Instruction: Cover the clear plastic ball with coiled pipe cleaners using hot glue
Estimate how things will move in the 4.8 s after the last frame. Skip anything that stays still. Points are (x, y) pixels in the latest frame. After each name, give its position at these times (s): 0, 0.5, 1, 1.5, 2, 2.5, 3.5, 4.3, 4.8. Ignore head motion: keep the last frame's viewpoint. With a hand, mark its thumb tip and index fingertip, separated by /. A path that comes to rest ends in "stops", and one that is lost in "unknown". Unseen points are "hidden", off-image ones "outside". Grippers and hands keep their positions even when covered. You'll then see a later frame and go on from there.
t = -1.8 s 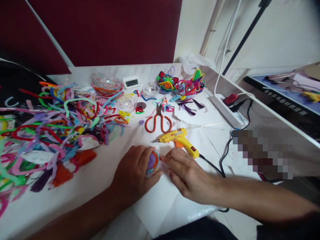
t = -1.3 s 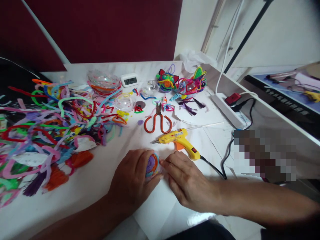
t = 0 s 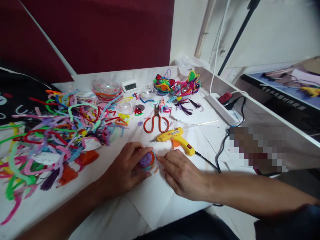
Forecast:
mint green pipe cleaner: (83, 105) (83, 105) (83, 105) (83, 105) (83, 105) (83, 105) (83, 105) (83, 105) (75, 100)
left hand: (146, 170)/(152, 149) (145, 168)/(152, 148) (145, 165)/(154, 150) (143, 164)/(156, 150) (144, 164)/(155, 151) (145, 165)/(153, 147) (149, 169)/(157, 154) (115, 129)/(120, 118) (80, 98)/(72, 112)
right hand: (164, 171)/(151, 160) (165, 171)/(152, 164) (163, 173)/(150, 165) (164, 170)/(151, 161) (167, 163)/(155, 158) (167, 163)/(155, 158) (162, 172)/(151, 167) (167, 166)/(154, 155) (171, 154)/(159, 149)

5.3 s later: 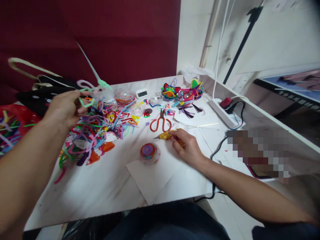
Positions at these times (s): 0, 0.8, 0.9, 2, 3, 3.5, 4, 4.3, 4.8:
mint green pipe cleaner: (122, 111) (164, 126) (164, 126) (123, 126) (123, 134) (104, 152) hidden hidden hidden
right hand: (174, 139)/(166, 135) (169, 135)/(165, 125) (168, 135)/(165, 125) (155, 97)/(157, 102) (115, 128)/(122, 140) (129, 131)/(129, 131) (124, 117)/(124, 119) (105, 116)/(107, 117) (90, 135)/(91, 139)

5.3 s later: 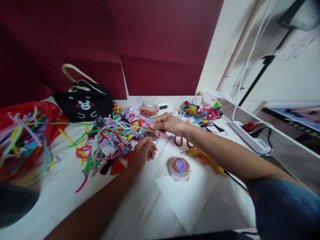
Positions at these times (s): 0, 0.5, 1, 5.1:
lavender pipe cleaner: (148, 129) (158, 147) (171, 148) (166, 157)
left hand: (156, 138)/(156, 142) (163, 146)/(161, 142) (168, 151)/(168, 149) (163, 143)/(151, 148)
right hand: (144, 129)/(153, 132) (171, 149)/(175, 154) (176, 150)/(179, 155) (179, 165)/(179, 167)

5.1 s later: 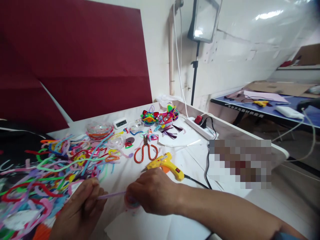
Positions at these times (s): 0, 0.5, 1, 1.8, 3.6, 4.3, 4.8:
clear plastic ball with coiled pipe cleaners: (131, 202) (131, 202) (139, 195) (137, 196) (118, 183) (125, 185) (127, 184)
lavender pipe cleaner: (111, 195) (122, 188) (140, 153) (138, 162) (162, 201) (153, 193) (154, 191)
left hand: (97, 182)/(91, 192) (108, 176)/(101, 178) (137, 188)/(134, 166) (142, 211)/(139, 172) (133, 186)/(114, 165) (137, 192)/(123, 167) (127, 181)/(126, 166)
right hand: (133, 196)/(134, 199) (130, 193)/(122, 207) (140, 155)/(134, 155) (140, 162)/(134, 165) (130, 173)/(138, 175) (133, 168)/(141, 170) (134, 168)/(143, 168)

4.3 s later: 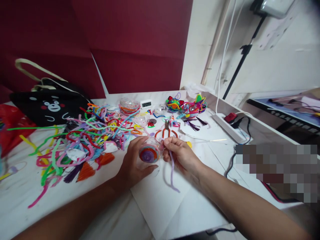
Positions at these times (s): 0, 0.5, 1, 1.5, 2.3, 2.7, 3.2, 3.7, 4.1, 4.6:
clear plastic ball with coiled pipe cleaners: (149, 153) (152, 153) (152, 157) (153, 163) (143, 142) (144, 143) (145, 144) (144, 145) (143, 146) (142, 147)
yellow hot glue gun: (188, 145) (188, 145) (188, 145) (188, 145) (188, 145) (188, 145) (188, 145) (179, 150) (178, 154) (180, 154)
lavender pipe cleaner: (173, 168) (173, 167) (174, 166) (174, 167) (182, 177) (181, 173) stops
left hand: (155, 163)/(147, 138) (150, 151)/(149, 139) (152, 150)/(150, 143) (156, 157)/(152, 154) (140, 136)/(140, 138) (139, 138)/(138, 142) (141, 138)/(138, 142) (143, 142)/(140, 144) stops
right hand: (161, 140)/(164, 145) (160, 141)/(165, 145) (157, 146)/(163, 148) (155, 150)/(161, 151) (162, 154)/(161, 156) (181, 144)/(176, 142) (185, 148)/(178, 146) (186, 151)/(184, 145) (187, 154)/(190, 147) (191, 164)/(196, 161)

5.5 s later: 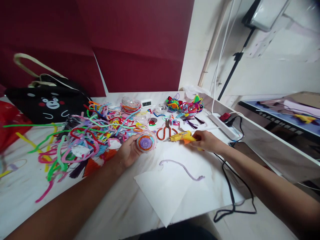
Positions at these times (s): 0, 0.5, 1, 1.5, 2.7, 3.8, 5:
clear plastic ball with coiled pipe cleaners: (146, 143) (148, 147) (150, 150) (151, 153) stops
yellow hot glue gun: (185, 137) (185, 132) (184, 135) (178, 140) (178, 141) (184, 143) (180, 142)
left hand: (142, 135)/(144, 133) (146, 138)/(143, 138) (151, 143)/(144, 144) (153, 145)/(146, 145) stops
right hand: (189, 145)/(194, 142) (186, 139)/(192, 138) (182, 149)/(184, 139) (177, 153)/(180, 146) (178, 152)/(185, 149) (183, 155)/(189, 153) (180, 153)/(189, 152)

